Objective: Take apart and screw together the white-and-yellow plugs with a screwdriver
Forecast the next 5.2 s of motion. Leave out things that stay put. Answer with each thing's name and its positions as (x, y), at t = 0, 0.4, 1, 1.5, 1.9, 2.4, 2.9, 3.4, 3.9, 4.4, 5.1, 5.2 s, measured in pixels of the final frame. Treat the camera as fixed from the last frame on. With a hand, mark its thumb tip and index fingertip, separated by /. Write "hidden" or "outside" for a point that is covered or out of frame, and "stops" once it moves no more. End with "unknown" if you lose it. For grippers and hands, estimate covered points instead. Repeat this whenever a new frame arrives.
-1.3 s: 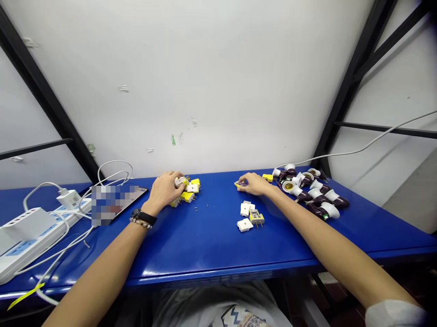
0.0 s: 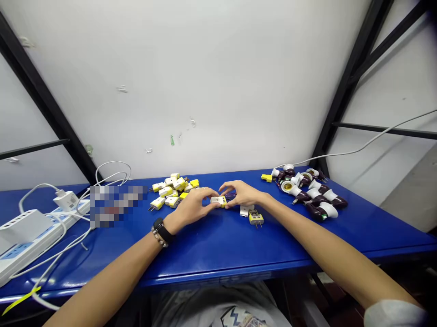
small red-handled screwdriver: hidden hidden hidden hidden hidden (232, 188) (225, 179) (226, 178) (227, 187) (224, 191) stops
white plug cover: (216, 200) (219, 204) (220, 207) stops
left hand: (220, 205)/(221, 201) (220, 207)/(221, 206) (223, 208)/(224, 205) (202, 197)/(206, 197) (211, 202)/(213, 203) (209, 197)/(209, 199) (215, 190)/(216, 188) (215, 191)/(215, 189) (219, 198)/(223, 193) (224, 203)/(224, 205) (220, 201)/(220, 207) (219, 201)/(221, 208)
right hand: (226, 210)/(218, 193) (225, 214)/(216, 194) (223, 216)/(216, 196) (222, 207)/(221, 206) (224, 211)/(225, 206) (226, 168)/(226, 178) (233, 161)/(231, 170) (232, 163)/(230, 172) (225, 171)/(227, 182) (216, 182)/(222, 189) (215, 183)/(211, 177) (216, 183)/(212, 181)

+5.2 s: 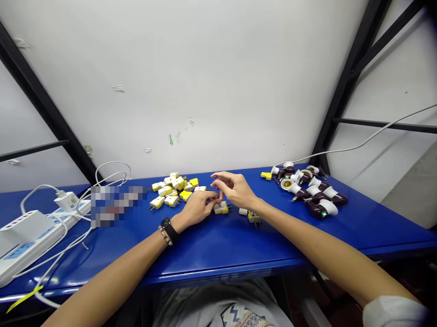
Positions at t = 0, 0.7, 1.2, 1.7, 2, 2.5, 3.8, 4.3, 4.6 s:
small red-handled screwdriver: (221, 190) (220, 190) (218, 190) (220, 189) (248, 159) hidden hidden hidden (248, 182)
yellow plug body: (221, 209) (222, 209) (221, 209) (222, 208) (222, 207) (223, 207) (200, 185) (185, 185) (181, 184)
white plug cover: (220, 206) (221, 207) (220, 207) (221, 206) (221, 204) (221, 204) (198, 183) (184, 183) (180, 182)
yellow plug body: (266, 175) (266, 175) (266, 175) (266, 175) (265, 176) (264, 177) (252, 185) (255, 186) (256, 189)
left hand: (218, 199)/(220, 206) (218, 200)/(221, 205) (218, 200)/(223, 203) (220, 201)/(224, 201) (222, 208)/(226, 202) (223, 206)/(226, 204) (200, 185)/(200, 181) (188, 184)/(191, 180) (221, 203)/(231, 195)
right hand: (214, 182)/(211, 179) (214, 183)/(215, 180) (216, 181)/(213, 182) (217, 178)/(216, 181) (242, 158)/(238, 156) (261, 177)/(266, 173) (245, 182)/(249, 184) (247, 180)/(254, 181) (247, 186)/(249, 182)

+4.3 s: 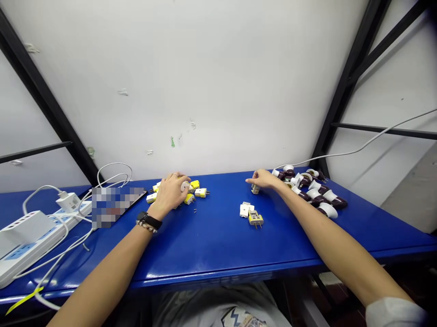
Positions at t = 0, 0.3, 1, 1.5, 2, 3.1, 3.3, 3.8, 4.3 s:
small red-handled screwdriver: hidden (248, 185) (236, 186) (240, 189) (234, 193) (234, 197) (231, 196) (230, 198) (232, 186)
yellow plug body: (255, 189) (256, 192) (239, 195) (236, 197) (231, 202) (230, 208) (225, 209) stops
white plug cover: (244, 211) (244, 211) (238, 218) (230, 218) (232, 228) (219, 204) (222, 206) stops
left hand: (189, 186)/(191, 182) (221, 206)/(231, 197) (230, 221)/(239, 211) (229, 228)/(234, 216) (227, 229)/(237, 231) (222, 209)/(223, 206) (222, 209)/(224, 207) (226, 213)/(230, 211) (200, 201)/(204, 201)
right hand: (247, 182)/(253, 183) (247, 189)/(249, 184) (233, 193)/(236, 188) (238, 200)/(240, 194) (232, 207)/(232, 199) (236, 213)/(230, 203) (231, 215)/(223, 197) (230, 218)/(223, 200) (226, 192)/(228, 192)

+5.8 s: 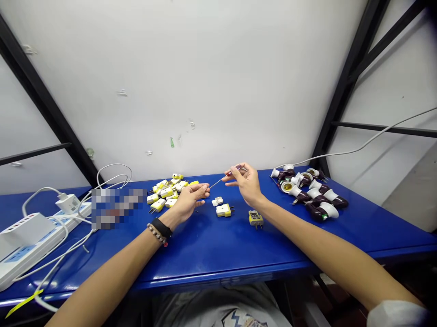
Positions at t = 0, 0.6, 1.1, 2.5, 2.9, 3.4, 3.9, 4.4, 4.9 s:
small red-handled screwdriver: (224, 178) (225, 177) (229, 178) (222, 192) stops
left hand: (210, 185)/(210, 186) (211, 187)/(210, 186) (217, 190)/(218, 188) (225, 202)/(223, 205) (221, 203)/(224, 208) stops
right hand: (230, 165)/(235, 170) (231, 165)/(235, 170) (230, 164)/(235, 170) (214, 189)/(219, 186) (214, 188)/(219, 187) (217, 185)/(217, 186) stops

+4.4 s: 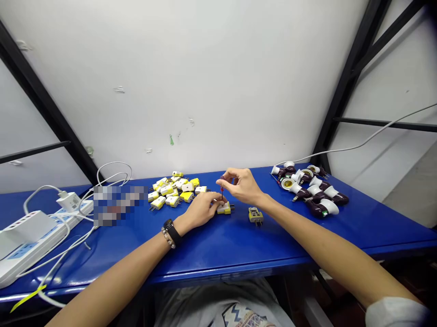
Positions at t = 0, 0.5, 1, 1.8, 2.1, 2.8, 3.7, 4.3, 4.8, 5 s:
small red-handled screwdriver: (222, 191) (221, 191) (221, 191) (241, 169) (248, 190) (247, 201) (234, 197) (231, 196) stops
yellow plug body: (225, 209) (224, 209) (224, 209) (225, 210) (221, 206) (180, 181) stops
white plug cover: (223, 207) (223, 207) (222, 207) (225, 207) (221, 204) (179, 179) stops
white plug cover: (218, 198) (218, 198) (218, 198) (218, 198) (218, 198) (218, 198) (212, 205) (218, 203) stops
yellow plug body: (255, 215) (255, 215) (255, 215) (255, 215) (255, 215) (245, 210) (229, 204) (224, 204) stops
left hand: (221, 201)/(227, 205) (221, 202)/(226, 205) (220, 202)/(226, 206) (225, 211)/(231, 208) (222, 208)/(227, 206) (182, 181)/(181, 176) (214, 208)/(216, 201) (218, 206)/(218, 203) (223, 207)/(221, 203) (224, 208)/(223, 204)
right hand: (217, 181)/(220, 185) (218, 182)/(219, 185) (217, 183)/(216, 184) (231, 173)/(230, 175) (243, 204)/(255, 196) (252, 218)/(249, 208) (235, 212)/(231, 202) (228, 212)/(226, 202) stops

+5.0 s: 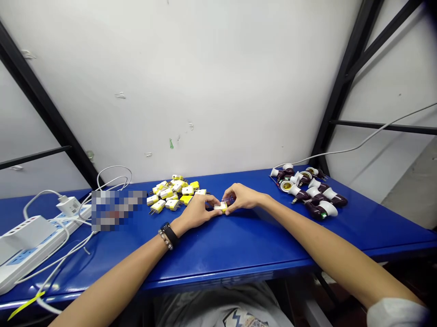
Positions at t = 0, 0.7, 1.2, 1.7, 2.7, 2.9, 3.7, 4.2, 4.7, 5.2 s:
small red-handled screwdriver: (229, 199) (229, 200) (231, 198) (230, 187) (223, 178) (222, 177) (227, 185) (224, 187) (223, 190) (222, 191)
left hand: (223, 211)/(222, 207) (224, 215)/(225, 208) (220, 210)/(225, 201) (196, 214)/(196, 214) (212, 187)/(207, 190) (212, 187)/(207, 189) (216, 192)/(217, 189) (221, 201)/(224, 199) (223, 200)/(224, 203) (221, 200)/(222, 203)
right hand: (226, 216)/(224, 206) (226, 218)/(225, 208) (227, 217)/(227, 206) (222, 192)/(223, 192) (230, 164)/(231, 172) (230, 163)/(232, 171) (226, 169)/(228, 175) (220, 178)/(222, 183) (216, 185)/(217, 184) (215, 186)/(215, 182)

